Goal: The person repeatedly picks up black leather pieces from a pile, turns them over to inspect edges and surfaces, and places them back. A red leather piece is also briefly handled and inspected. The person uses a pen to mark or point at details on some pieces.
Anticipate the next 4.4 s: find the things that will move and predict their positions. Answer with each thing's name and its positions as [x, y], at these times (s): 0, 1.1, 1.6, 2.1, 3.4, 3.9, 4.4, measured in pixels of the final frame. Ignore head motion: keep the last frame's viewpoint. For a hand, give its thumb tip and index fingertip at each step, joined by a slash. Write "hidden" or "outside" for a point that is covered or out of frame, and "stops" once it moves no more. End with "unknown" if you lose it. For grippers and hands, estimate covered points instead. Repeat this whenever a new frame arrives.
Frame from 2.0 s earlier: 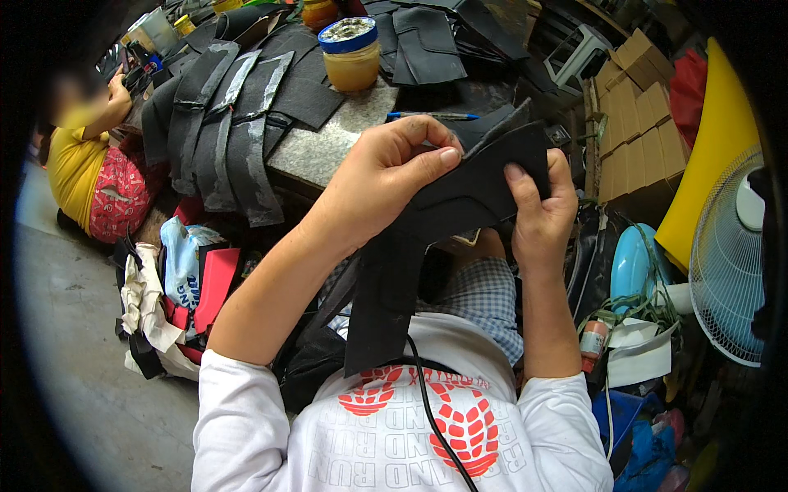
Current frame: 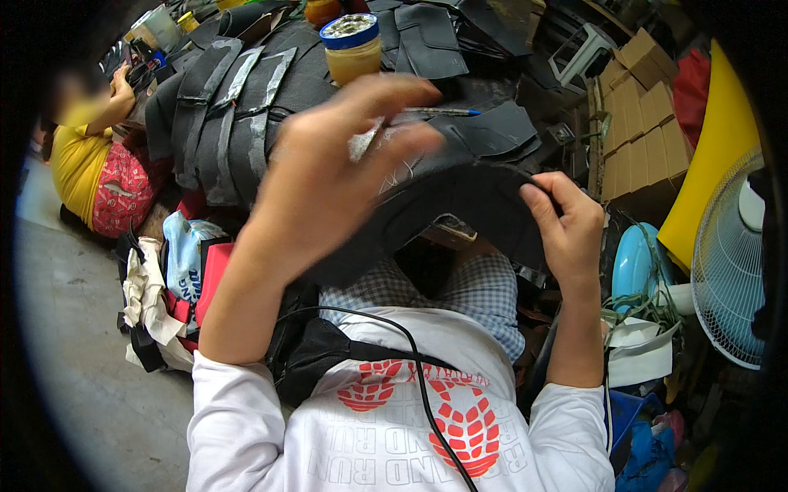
black lined leather piece: [437, 197] [427, 167] [414, 183] [414, 204] [431, 234] [439, 238] [440, 231]
left hand: [417, 141]/[405, 109] [446, 219]/[451, 174] [417, 182]/[424, 173] [398, 186]/[401, 160] [373, 155]/[384, 148] [386, 162]/[392, 144] [394, 170]/[398, 143]
right hand: [520, 193]/[524, 184] [462, 184]/[457, 191] [459, 192]/[473, 216] [455, 196]/[476, 218] [449, 199]/[459, 203] [445, 191]/[456, 202] [444, 187]/[460, 201]

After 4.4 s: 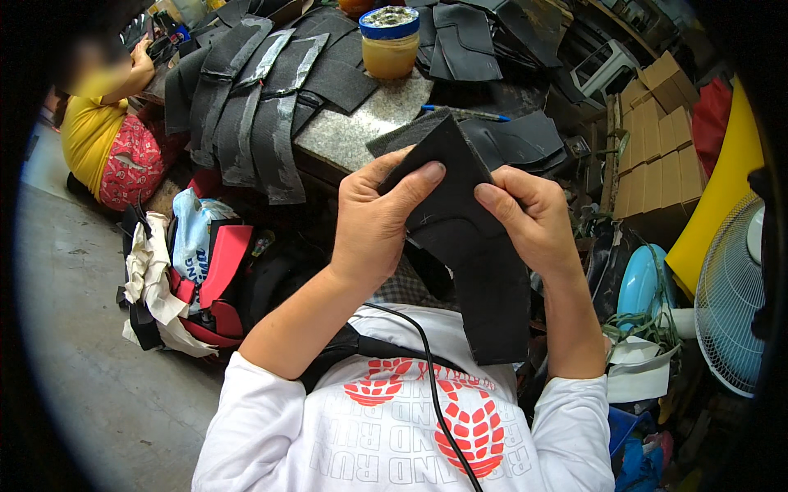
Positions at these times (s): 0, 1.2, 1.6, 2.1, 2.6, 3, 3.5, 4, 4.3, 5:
black lined leather piece: [468, 234] [453, 206] [460, 173] [411, 127] hidden hidden hidden hidden hidden hidden
white string: hidden hidden hidden [418, 180] [418, 180] [418, 180] [420, 178] [305, 249] [300, 284] [300, 284]
left hand: [430, 167]/[435, 140] [431, 128]/[425, 130] [365, 49]/[353, 72] [273, 38]/[279, 56] outside outside [421, 157]/[410, 140] [292, 242]/[269, 221] [295, 159]/[280, 138] [273, 86]/[267, 76]
right hand: [475, 190]/[488, 206] [489, 205]/[494, 190] [545, 221]/[528, 181] [551, 190]/[532, 161] [647, 126]/[627, 102] [597, 155]/[590, 132] [496, 139]/[495, 144] [470, 161]/[467, 137] [411, 149]/[402, 133] [314, 136]/[309, 102]

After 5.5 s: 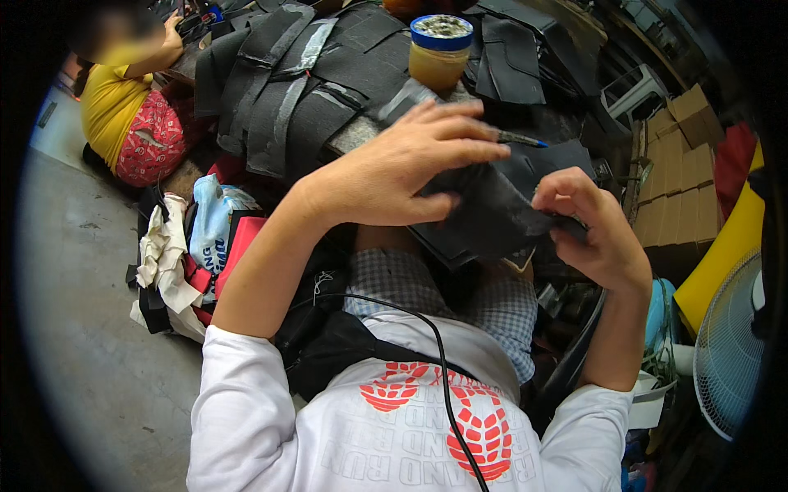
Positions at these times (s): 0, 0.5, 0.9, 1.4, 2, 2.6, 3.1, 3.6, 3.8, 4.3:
dark lining strip with glued edges: [486, 184] [536, 234] [549, 265] [558, 251] [525, 182] [436, 127] [465, 111] [461, 113] [434, 99] [393, 108]
black and red leather piece: [548, 164] [548, 164] [548, 164] [548, 164] [520, 173] [505, 179] [527, 176] [514, 178] [513, 181] [532, 169]
left hand: [443, 182]/[483, 150] [512, 204]/[510, 206] [524, 272]/[517, 264] [546, 241]/[542, 214] [520, 168]/[515, 147] [430, 111]/[436, 69] [462, 141]/[461, 112] [431, 129]/[470, 91] [409, 111]/[454, 90] [531, 203]/[512, 125]
right hand: [558, 233]/[537, 192] [549, 290]/[545, 252] [533, 285]/[533, 263] [575, 260]/[559, 238] [554, 186]/[567, 170] [567, 179]/[591, 166] [609, 187]/[627, 164] [586, 187]/[597, 166] [574, 188]/[593, 166] [580, 190]/[585, 171]

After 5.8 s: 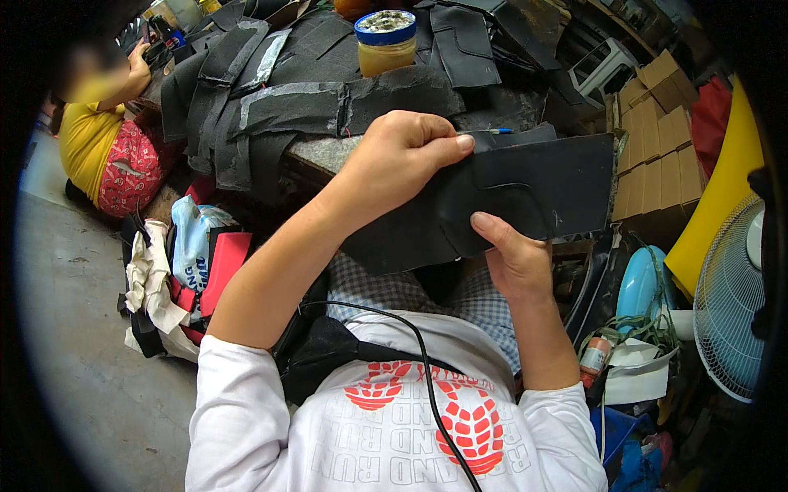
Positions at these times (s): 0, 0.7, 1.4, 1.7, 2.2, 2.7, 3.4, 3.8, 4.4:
black and red leather piece: [474, 197] [493, 199] [531, 200] [514, 228] [508, 225] [488, 231] [471, 234] [470, 262] [473, 240]
left hand: [469, 145]/[459, 156] [466, 229]/[448, 190] [472, 189]/[492, 161] [486, 241]/[481, 183] [464, 236]/[464, 195] [458, 240]/[465, 201] [460, 241]/[462, 209] [425, 221]/[435, 219] [431, 197]/[440, 194]
right hand: [477, 217]/[483, 173] [514, 224]/[525, 182] [512, 213]/[518, 186] [496, 219]/[485, 194] [558, 220]/[582, 181] [491, 225]/[512, 198] [480, 221]/[488, 211] [490, 197]/[482, 195] [525, 115]/[521, 105]

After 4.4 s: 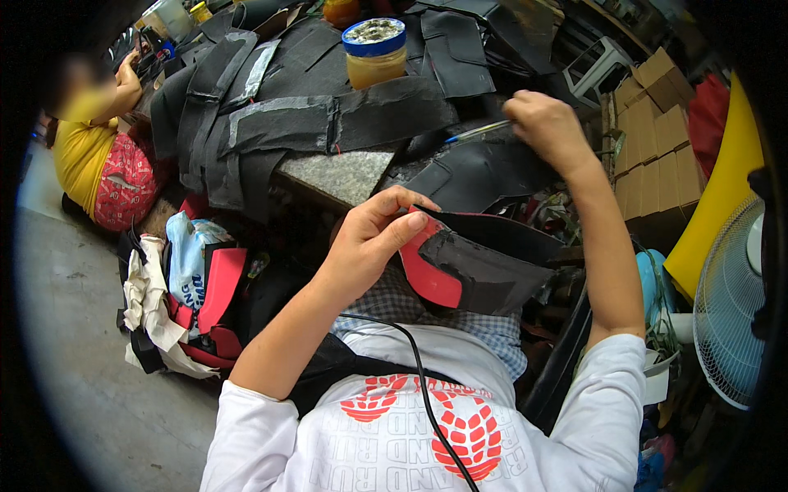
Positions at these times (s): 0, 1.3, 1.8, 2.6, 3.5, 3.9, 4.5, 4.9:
black and red leather piece: [468, 258] [445, 299] [304, 153] [277, 108] stops
black and red leather piece: [474, 175] [474, 175] [474, 175] [474, 175] [521, 208] [517, 235] [511, 256] [505, 259]
blue ballpoint pen: [483, 129] [493, 300] [678, 240] [574, 182] [585, 231] [575, 263] [549, 224] [648, 270]
left hand: [423, 217]/[433, 212] [419, 219]/[449, 213] [213, 102]/[246, 81] [238, 84]/[190, 81] [500, 268]/[514, 156] [476, 233]/[464, 204] [486, 273]/[485, 199] [464, 255]/[464, 216]
right hand: [521, 123]/[516, 112] [453, 251]/[461, 252] [646, 190]/[642, 159] [548, 187]/[549, 183] [539, 230]/[530, 232] [492, 242]/[503, 220] [481, 253]/[469, 230] [626, 230]/[623, 219]

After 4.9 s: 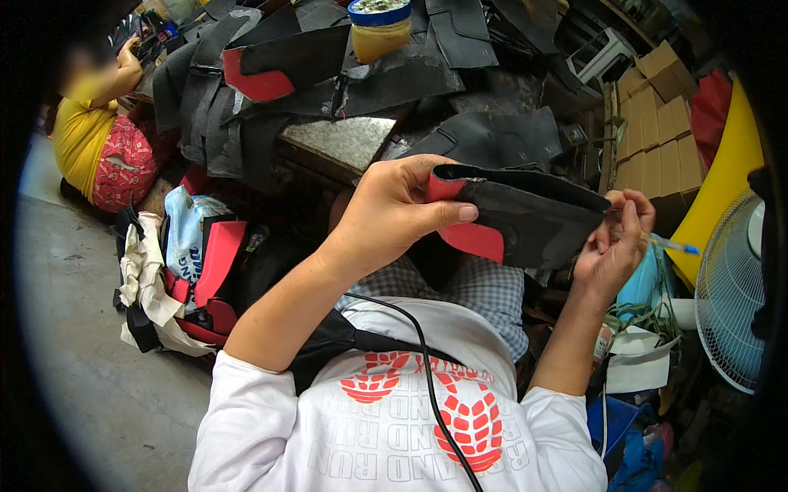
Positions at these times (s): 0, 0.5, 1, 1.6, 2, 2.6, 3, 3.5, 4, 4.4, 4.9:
black and red leather piece: [511, 215] [491, 216] [473, 215] [473, 245] [437, 249] [440, 269] [450, 247] [308, 46] [297, 37] stops
black and red leather piece: [483, 138] [483, 138] [483, 138] [483, 138] [483, 138] [483, 138] [483, 138] [483, 138] [478, 143] [476, 160] [568, 190]
blue ballpoint pen: [653, 240] [582, 271] [501, 246] [588, 224] [574, 216] [523, 268] [618, 201] [615, 175] [550, 156] [504, 210] [602, 245]
left hand: [469, 215]/[468, 177] [471, 204]/[470, 187] [473, 219]/[473, 196] [448, 178]/[458, 176] [432, 159]/[466, 161] [432, 170]/[468, 175] [411, 133]/[443, 139] [295, 1]/outside [462, 159]/[444, 122] [476, 158]/[465, 113] [516, 162]/[512, 137]
right hand: [630, 201]/[627, 191] [532, 198]/[539, 184] [493, 197]/[500, 184] [589, 197]/[544, 192] [510, 198]/[521, 183] [477, 209]/[487, 207] [576, 168]/[588, 164] [583, 175]/[574, 155] [522, 164]/[523, 145] [507, 210]/[502, 160] [569, 190]/[580, 161]

